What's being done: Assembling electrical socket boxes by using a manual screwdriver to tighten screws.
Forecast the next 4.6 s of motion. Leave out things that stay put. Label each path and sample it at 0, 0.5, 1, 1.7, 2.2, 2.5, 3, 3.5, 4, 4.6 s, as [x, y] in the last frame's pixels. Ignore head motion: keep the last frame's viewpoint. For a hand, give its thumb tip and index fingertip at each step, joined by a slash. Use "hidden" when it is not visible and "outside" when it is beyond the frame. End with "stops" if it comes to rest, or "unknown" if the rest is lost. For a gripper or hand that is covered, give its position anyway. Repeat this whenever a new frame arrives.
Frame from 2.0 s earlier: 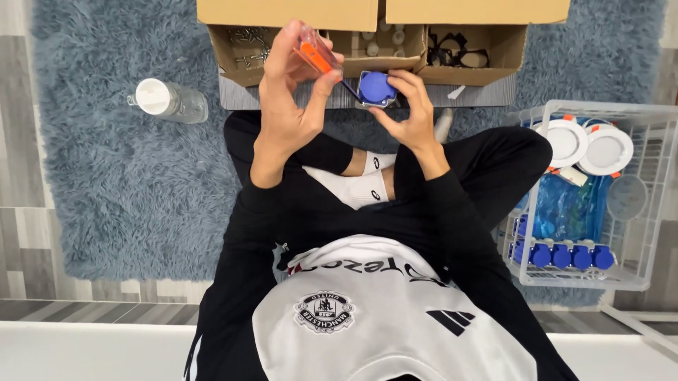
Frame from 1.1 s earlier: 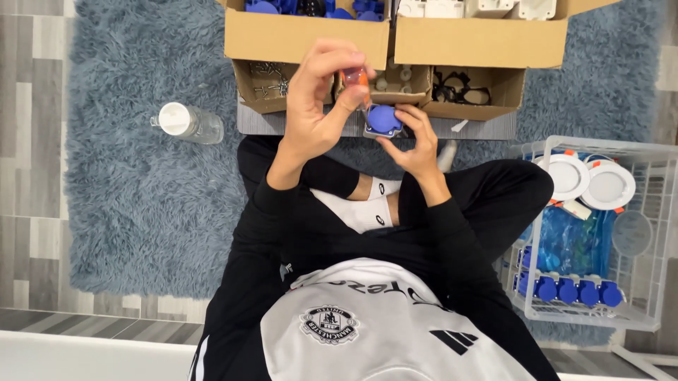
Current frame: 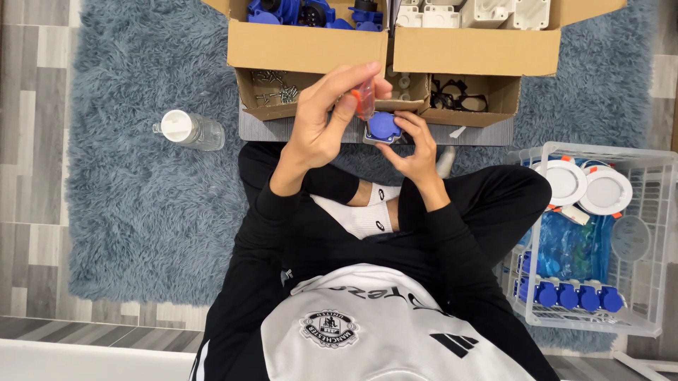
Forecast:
orange-handled screwdriver: [364, 102] [367, 103] [370, 105] [375, 105] stops
left hand: [364, 98]/[379, 67] [369, 101]/[380, 69] [375, 110]/[386, 78] [378, 107]/[389, 80] [375, 105]/[389, 77] [389, 114]/[390, 81] [388, 108]/[392, 71] [380, 105]/[393, 69] [375, 105]/[391, 69] [386, 114]/[391, 71]

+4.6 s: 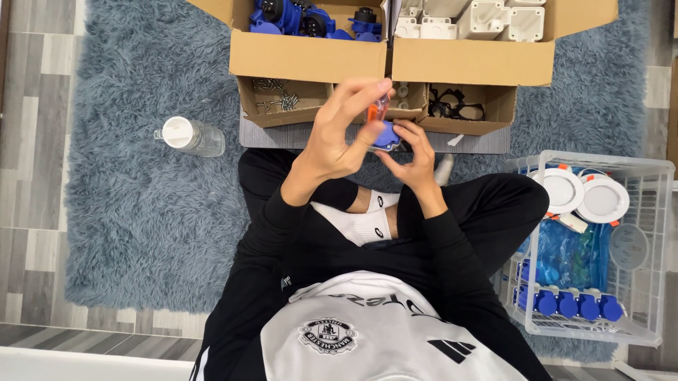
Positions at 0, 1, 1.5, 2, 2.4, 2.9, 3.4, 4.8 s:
orange-handled screwdriver: [376, 112] [376, 113] [376, 112] [376, 112] [376, 112] [380, 115] [225, 105] [263, 166]
left hand: [385, 121]/[390, 80] [393, 125]/[390, 83] [389, 127]/[389, 86] [383, 121]/[390, 88] [389, 123]/[389, 85] [383, 124]/[391, 79] [251, 103]/[171, 99] [267, 164]/[179, 172]
right hand: [376, 149]/[395, 125] [376, 148]/[395, 127] [376, 149]/[396, 127] [376, 148]/[395, 126] [375, 148]/[395, 126] [375, 148]/[394, 125] [375, 148]/[393, 125] [393, 152]/[404, 131]

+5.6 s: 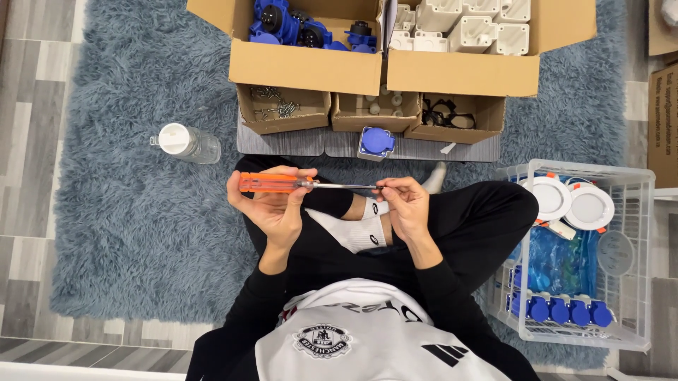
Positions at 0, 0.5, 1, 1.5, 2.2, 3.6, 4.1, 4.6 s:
orange-handled screwdriver: [297, 184] [297, 186] [287, 181] [256, 163] [290, 95] [366, 78] [369, 85] [367, 84]
small metal screw: [379, 187] [382, 189] [377, 184] [351, 165] [347, 130] hidden hidden hidden
left hand: [305, 186]/[234, 171] [303, 186]/[234, 174] [291, 181]/[221, 172] [263, 161]/[177, 156] [309, 103]/[251, 67] [375, 86]/[366, 52] [375, 98]/[375, 48] [374, 94]/[371, 45]
right hand: [385, 188]/[388, 183] [386, 188]/[392, 185] [378, 186]/[386, 183] [363, 159]/[369, 146] [358, 154]/[361, 150] stops

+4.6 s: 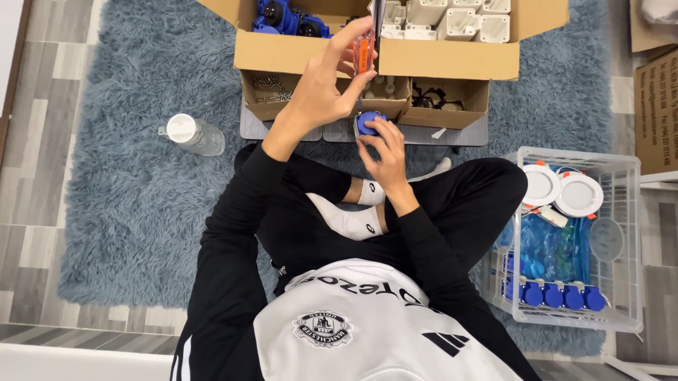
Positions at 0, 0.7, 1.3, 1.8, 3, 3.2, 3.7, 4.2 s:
orange-handled screwdriver: [362, 64] [354, 90] [353, 56] [357, 60] [357, 77] stops
left hand: [370, 75]/[365, 22] [356, 64]/[349, 68] [367, 61]/[356, 27] [357, 49]/[365, 20] [371, 87]/[373, 51] [358, 77]/[375, 50] [355, 75]/[372, 49] [356, 77]/[369, 45]

